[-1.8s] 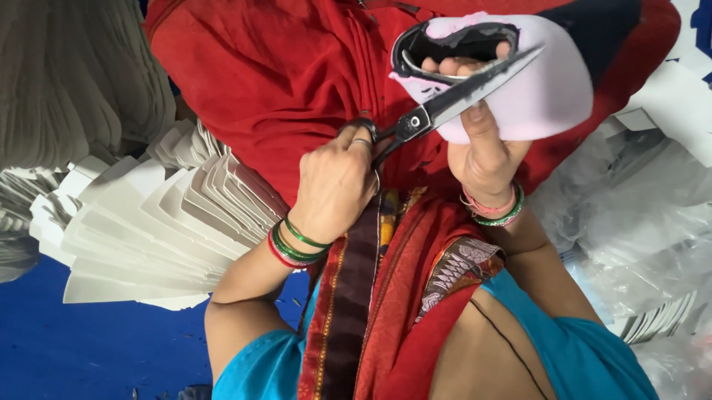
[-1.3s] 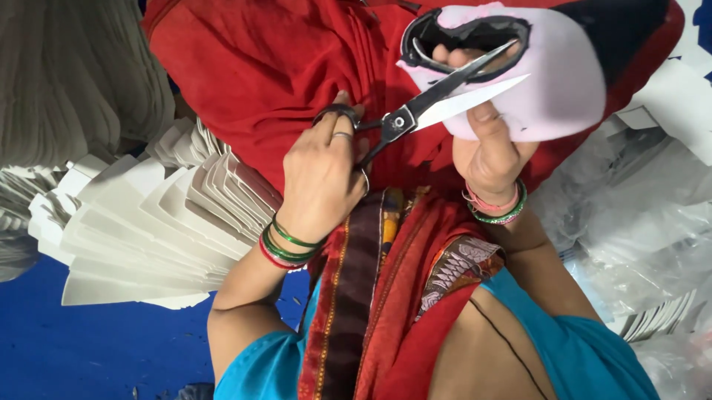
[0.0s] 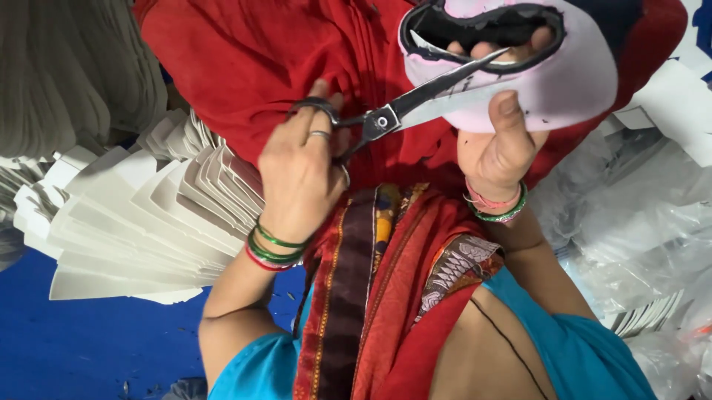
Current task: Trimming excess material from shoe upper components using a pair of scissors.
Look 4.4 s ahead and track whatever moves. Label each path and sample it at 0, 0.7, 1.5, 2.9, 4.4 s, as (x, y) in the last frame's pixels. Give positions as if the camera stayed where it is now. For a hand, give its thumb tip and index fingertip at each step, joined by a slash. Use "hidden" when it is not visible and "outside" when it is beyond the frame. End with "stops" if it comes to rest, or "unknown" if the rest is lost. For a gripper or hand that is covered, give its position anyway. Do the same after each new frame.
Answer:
large metal scissors with black handles: (383, 121) (320, 97) (372, 43) (404, 69) (340, 151)
pink and navy shoe upper: (534, 61) (533, 72) (517, 62) (445, 92) (432, 173)
left hand: (335, 144)/(334, 99) (384, 147)/(363, 127) (428, 103)/(392, 67) (420, 96)/(384, 87) (245, 137)/(246, 128)
right hand: (505, 93)/(540, 31) (465, 114)/(477, 72) (488, 121)/(477, 54) (519, 58)/outside (464, 147)/(458, 120)

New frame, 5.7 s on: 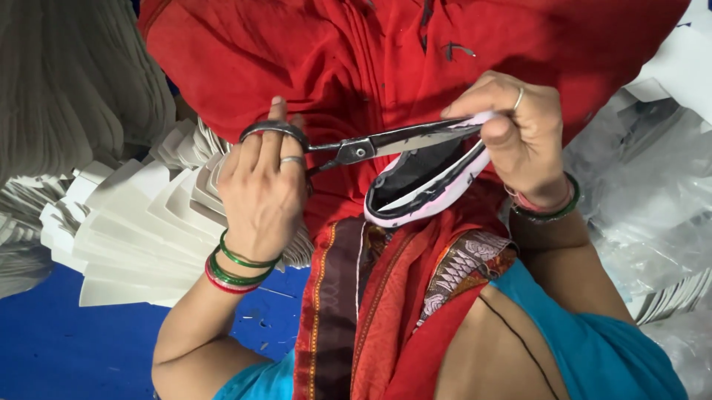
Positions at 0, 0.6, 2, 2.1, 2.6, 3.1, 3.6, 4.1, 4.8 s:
large metal scissors with black handles: (358, 150) (363, 151) (351, 98) (355, 138) (353, 180) (367, 182) (370, 184) (369, 202) (358, 172)
pink and navy shoe upper: (428, 172) (425, 174) (438, 181) (434, 185) (429, 181) (425, 184) (418, 181) (413, 187) (419, 170)
left hand: (284, 146)/(282, 129) (286, 153)/(286, 130) (401, 158)/(398, 138) (372, 162)/(362, 133) (283, 188)/(278, 162) (299, 204)/(300, 187) (331, 216)/(328, 205) (349, 231)/(333, 220) (331, 211)/(324, 200)
right hand: (490, 127)/(455, 109) (469, 137)/(445, 120) (462, 135)/(455, 129) (467, 132)/(461, 128) (474, 119)/(470, 108) (469, 128)/(468, 107) (457, 132)/(454, 108) (439, 135)/(438, 111) (467, 126)/(464, 95)

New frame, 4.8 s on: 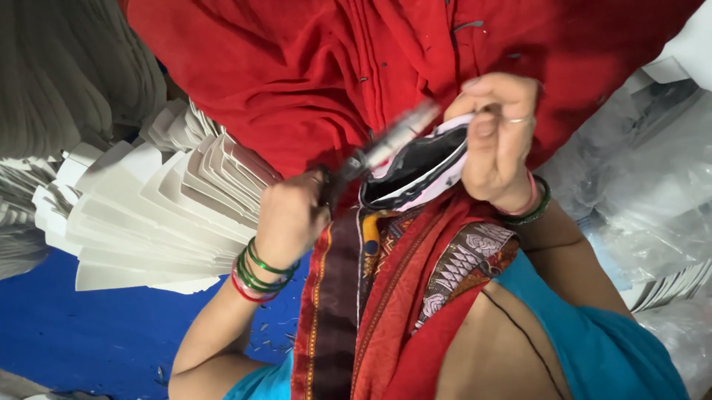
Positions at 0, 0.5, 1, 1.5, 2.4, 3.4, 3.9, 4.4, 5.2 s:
large metal scissors with black handles: (356, 164) (365, 160) (368, 160) (352, 143) hidden outside outside outside outside
pink and navy shoe upper: (421, 167) (423, 166) (421, 166) (446, 138) outside hidden hidden hidden hidden
pink and navy shoe upper: hidden hidden hidden hidden hidden outside (446, 86) (475, 25) (490, 61)
left hand: (328, 203)/(321, 192) (309, 178)/(308, 160) (329, 188)/(333, 162) (335, 184)/(326, 162) unknown
right hand: (474, 121)/(472, 85) (483, 117)/(484, 82) (476, 103)/(472, 88) (529, 76)/(528, 61) outside outside outside outside (540, 26)/outside

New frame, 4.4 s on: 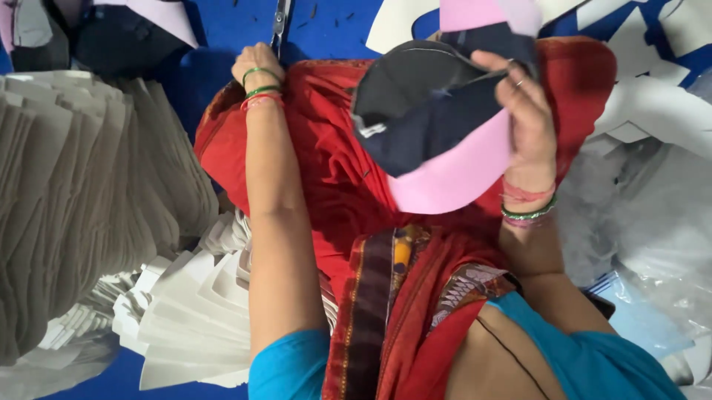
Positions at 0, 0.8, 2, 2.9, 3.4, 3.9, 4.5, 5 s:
large metal scissors with black handles: (280, 20) (289, 22) (353, 124) (351, 94) (353, 152) (377, 65) (361, 99) (332, 59)
pink and navy shoe upper: (443, 128) (454, 152) (441, 154) (421, 169) (424, 119) (487, 125) (442, 107) (446, 132)
pink and navy shoe upper: (489, 28) (522, 54) (430, 43) stops
left hand: (274, 66)/(268, 59) (291, 76)/(281, 63) (364, 189)/(359, 162) (397, 156)/(373, 138) (391, 142)/(349, 139) (405, 124)/(407, 115) (398, 118)/(378, 94) (387, 104)/(381, 104)
right hand: (518, 71)/(494, 60) (482, 126)/(478, 78) (456, 143)/(445, 98) (446, 121)/(438, 114) (467, 71)/(467, 74) (513, 110)/(523, 77) (470, 87)/(476, 81) (524, 83)/(475, 90)

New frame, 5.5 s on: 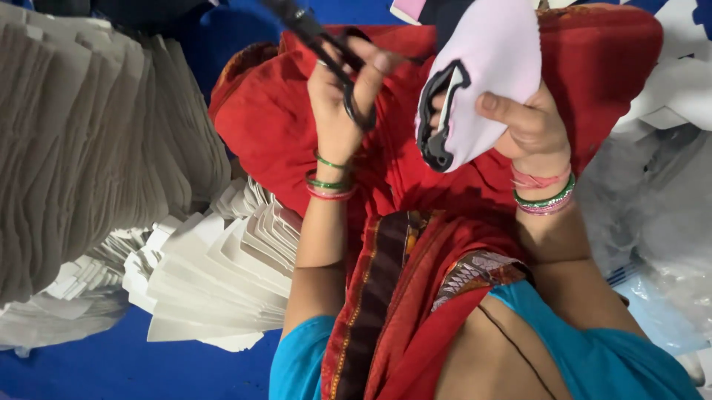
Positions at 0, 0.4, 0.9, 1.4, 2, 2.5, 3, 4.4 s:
large metal scissors with black handles: (303, 22) (345, 33) (288, 100) (381, 115) (428, 172) (451, 169) (433, 173) (428, 158)
pink and navy shoe upper: (481, 83) (460, 126) (531, 83) (536, 95) (578, 85) (557, 88) (556, 86) (561, 64)
left hand: (379, 55)/(367, 45) (431, 96)/(407, 77) (357, 135)/(367, 144) (442, 140)/(438, 114) (435, 209)/(393, 197) (438, 204)/(406, 198) (432, 218)/(395, 217) (410, 194)/(391, 176)
right hand: (478, 102)/(459, 75) (474, 150)/(455, 97) (505, 105)/(520, 51) (495, 141)/(500, 72) (551, 112)/(579, 67) (527, 133)/(551, 91) (506, 140)/(522, 98) (541, 92)/(569, 37)

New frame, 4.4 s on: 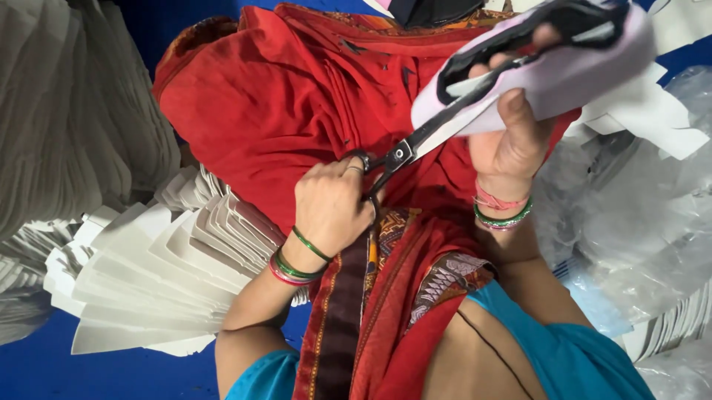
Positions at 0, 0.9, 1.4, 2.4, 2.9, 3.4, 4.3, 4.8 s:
large metal scissors with black handles: (399, 154) (360, 69) (367, 111) (374, 87) (369, 102) (270, 129) (363, 166) (364, 170)
pink and navy shoe upper: (534, 67) (429, 123) (428, 151) (460, 142) (460, 123) (493, 105) (491, 113) (481, 112)
left hand: (381, 191)/(361, 172) (383, 92)/(366, 85) (388, 127)/(370, 124) (386, 110)/(364, 108) (391, 128)/(375, 109) (356, 164)/(344, 144) (349, 197)/(310, 181) (354, 198)/(316, 187)
right hand: (514, 93)/(542, 40) (486, 68)/(462, 40) (442, 122)/(441, 106) (500, 126)/(471, 89) (491, 141)/(460, 95) (494, 112)/(517, 48) (486, 137)/(501, 80) (467, 140)/(495, 74)

